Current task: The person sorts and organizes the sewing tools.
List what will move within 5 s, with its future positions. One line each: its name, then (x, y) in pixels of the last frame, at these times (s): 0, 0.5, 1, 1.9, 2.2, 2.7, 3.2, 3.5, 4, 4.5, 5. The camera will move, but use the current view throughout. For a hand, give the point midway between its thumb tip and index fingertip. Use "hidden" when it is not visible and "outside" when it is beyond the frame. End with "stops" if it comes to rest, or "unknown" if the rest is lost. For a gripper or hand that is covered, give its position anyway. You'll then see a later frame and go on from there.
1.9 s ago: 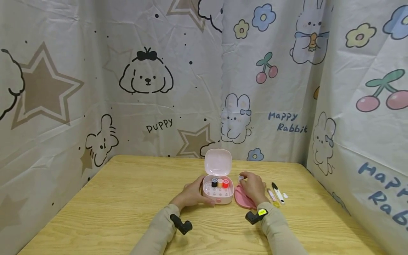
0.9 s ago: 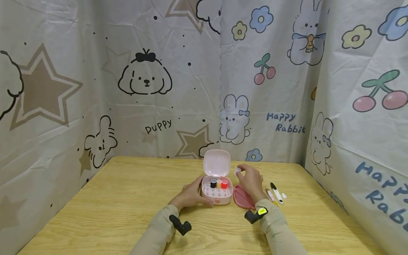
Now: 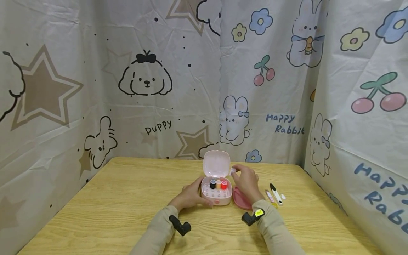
white thread spool: (233, 171) (228, 172) (221, 175) (210, 177) (209, 178) (207, 179) stops
right hand: (231, 169) (226, 170) (219, 173) (208, 175) (206, 176) (206, 178) stops

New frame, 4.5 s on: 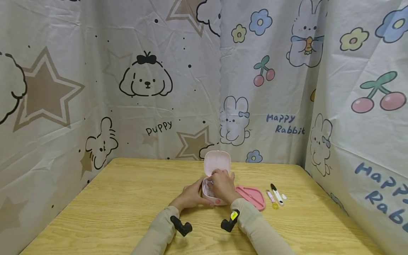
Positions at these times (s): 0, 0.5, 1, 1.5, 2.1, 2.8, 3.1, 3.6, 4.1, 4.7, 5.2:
pink insert tray: (251, 198) (251, 198) (251, 198) (251, 198) (251, 198) (251, 198) (251, 198) (242, 200) (240, 200) stops
right hand: (207, 181) (207, 181) (207, 180) (210, 179) (222, 176) (236, 179) (238, 183) (240, 192) stops

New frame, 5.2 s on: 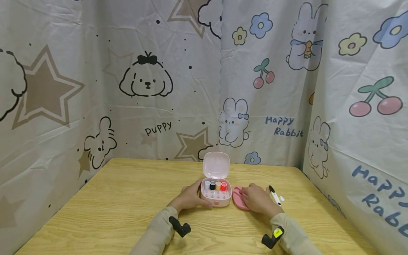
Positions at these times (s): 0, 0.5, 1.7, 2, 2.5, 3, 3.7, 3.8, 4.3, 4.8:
pink insert tray: (240, 198) (241, 195) (238, 188) (230, 187) (223, 186) (214, 187) (209, 188) stops
right hand: (239, 193) (240, 191) (236, 185) (230, 184) (222, 183) (214, 184) (210, 185) stops

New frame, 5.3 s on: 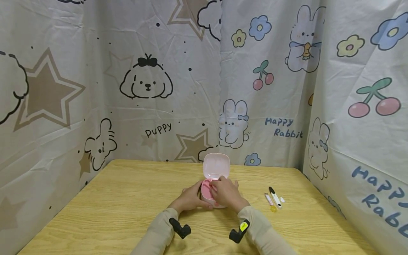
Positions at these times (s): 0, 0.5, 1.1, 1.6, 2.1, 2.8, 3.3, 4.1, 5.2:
pink and white seam ripper: (268, 199) (268, 199) (268, 199) (268, 199) (268, 199) (268, 199) (268, 199) (265, 195) (264, 192)
right hand: (209, 186) (209, 186) (216, 182) (229, 176) (249, 175) (263, 187) (264, 192) (263, 194) (260, 190)

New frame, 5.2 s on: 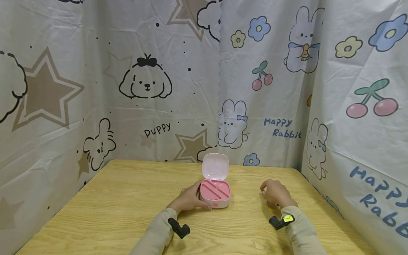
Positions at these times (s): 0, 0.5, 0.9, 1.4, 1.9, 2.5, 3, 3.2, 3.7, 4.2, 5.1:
pink and white seam ripper: (263, 192) (259, 188) (253, 186) (247, 184) (234, 183) (216, 185) (208, 188) stops
right hand: (259, 190) (255, 185) (250, 185) (244, 183) (231, 182) (213, 185) (205, 186) stops

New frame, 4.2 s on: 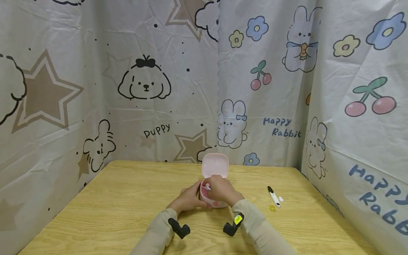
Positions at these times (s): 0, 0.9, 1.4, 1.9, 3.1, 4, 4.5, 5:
small yellow thimble ring: (272, 208) (272, 208) (272, 208) hidden hidden (272, 206) (269, 203) (267, 199)
right hand: (204, 187) (206, 185) (215, 182) (230, 182) (264, 198) (266, 204) (264, 203) (263, 199)

